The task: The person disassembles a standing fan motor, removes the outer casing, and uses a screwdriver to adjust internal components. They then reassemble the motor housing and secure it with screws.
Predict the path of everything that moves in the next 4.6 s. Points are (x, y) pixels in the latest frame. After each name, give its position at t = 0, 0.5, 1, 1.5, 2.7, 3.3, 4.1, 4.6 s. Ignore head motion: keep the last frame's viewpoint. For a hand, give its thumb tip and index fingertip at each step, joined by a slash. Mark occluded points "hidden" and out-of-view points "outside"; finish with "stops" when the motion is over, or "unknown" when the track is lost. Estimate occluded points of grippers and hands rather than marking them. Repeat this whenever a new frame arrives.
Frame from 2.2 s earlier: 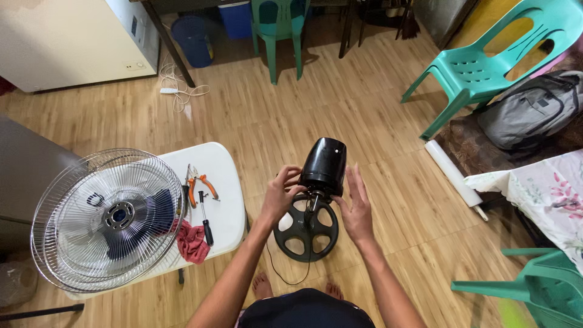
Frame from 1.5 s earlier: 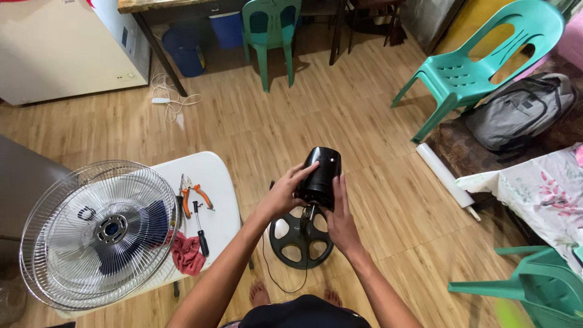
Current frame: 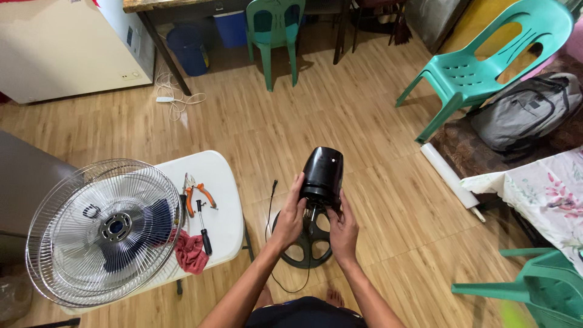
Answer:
left hand: (304, 199)/(300, 174) (300, 197)/(300, 182) (302, 204)/(297, 195) (300, 199)/(299, 190) (299, 193)/(306, 173) (303, 195)/(304, 173) (305, 193)/(299, 175) (306, 198)/(305, 167)
right hand: (329, 209)/(341, 189) (331, 208)/(335, 190) (331, 207)/(337, 193) (333, 204)/(343, 188) (326, 202)/(324, 178) (315, 208)/(312, 174) (323, 208)/(318, 163) (325, 208)/(329, 164)

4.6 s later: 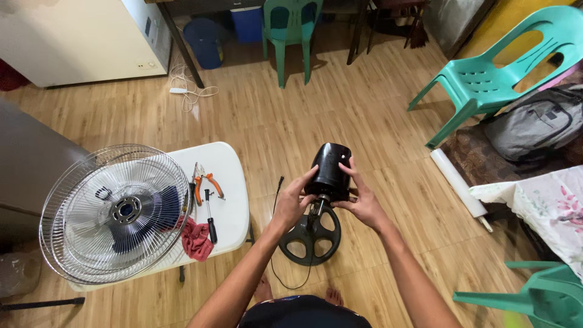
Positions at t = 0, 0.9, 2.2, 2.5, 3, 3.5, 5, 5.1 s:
left hand: (315, 197)/(316, 165) (306, 181)/(312, 164) (214, 198)/(212, 193) (220, 195)/(213, 192) (218, 194)/(214, 194) (209, 195)/(207, 192) (311, 204)/(312, 201) (316, 200)/(317, 198)
right hand: (333, 207)/(340, 164) (342, 202)/(348, 170) (328, 198)/(329, 168) (328, 198)/(331, 167) (327, 198)/(329, 167) (329, 200)/(330, 169) (332, 193)/(327, 166) (332, 194)/(326, 167)

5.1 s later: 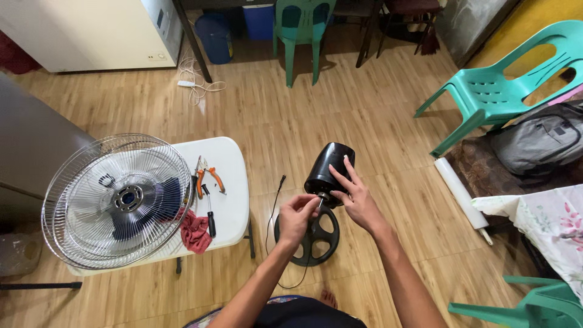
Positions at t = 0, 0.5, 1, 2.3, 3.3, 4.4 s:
small metal screw: (318, 198) (316, 193) (309, 171) (308, 173) (326, 192) (327, 191)
left hand: (318, 199)/(318, 197) (313, 195)/(314, 191) (306, 171)/(306, 168) (306, 173)/(305, 171) (325, 194)/(324, 190) (326, 191)/(323, 190)
right hand: (334, 194)/(330, 167) (339, 192)/(332, 169) (336, 200)/(354, 173) (341, 195)/(338, 169) (337, 200)/(327, 168) (336, 200)/(327, 168)

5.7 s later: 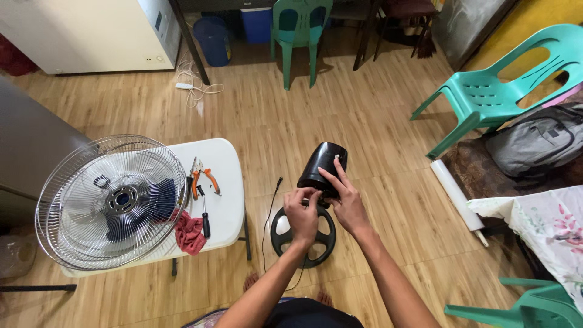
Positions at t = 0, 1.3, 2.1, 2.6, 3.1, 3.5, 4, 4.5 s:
small metal screw: (320, 191) (318, 193) (304, 198) (306, 193) (307, 196) (306, 187) (310, 189) hidden
left hand: (318, 193)/(315, 192) (318, 192)/(313, 193) (301, 199)/(300, 197) (303, 193)/(303, 191) (305, 196)/(305, 194) (304, 187)/(304, 187) (309, 189)/(307, 188) (319, 194)/(317, 193)
right hand: (329, 200)/(321, 169) (329, 200)/(320, 169) (328, 200)/(319, 169) (328, 200)/(320, 169) (330, 199)/(327, 168) (335, 199)/(347, 171) (335, 197)/(349, 169) (332, 197)/(344, 167)

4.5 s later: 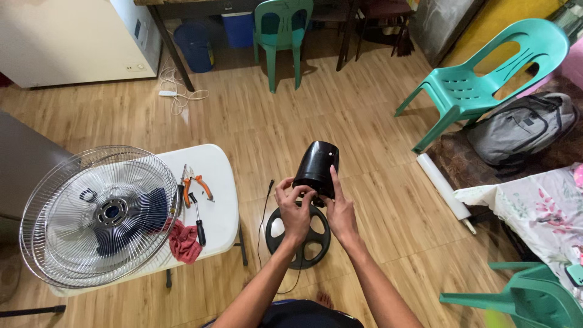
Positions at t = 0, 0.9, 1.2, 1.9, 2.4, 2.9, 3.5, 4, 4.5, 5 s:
left hand: (312, 193)/(309, 192) (314, 189)/(309, 189) (314, 190)/(309, 191) (312, 191)/(307, 191) (312, 191)/(307, 191) (314, 191)/(308, 193) (311, 190)/(305, 191) (314, 190)/(298, 190) (313, 190)/(289, 189) (312, 192)/(292, 181)
right hand: (325, 195)/(335, 165) (326, 197)/(335, 167) (326, 197)/(335, 167) (324, 198)/(335, 168) (324, 198)/(335, 168) (322, 197)/(335, 168) (322, 197)/(335, 167) (322, 197)/(321, 177) (317, 192)/(316, 173) (318, 197)/(316, 187)

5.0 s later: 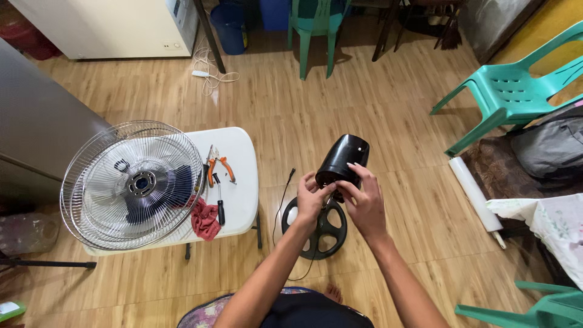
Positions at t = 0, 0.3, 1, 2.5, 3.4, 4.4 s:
left hand: (335, 185)/(315, 172) (334, 185)/(322, 181) (331, 183)/(330, 190) (336, 185)/(331, 185) (331, 195)/(336, 188) (333, 200)/(337, 185)
right hand: (341, 191)/(340, 181) (345, 188)/(340, 183) (347, 185)/(342, 180) (342, 183)/(350, 167) (340, 183)/(350, 167) (343, 187)/(345, 166)

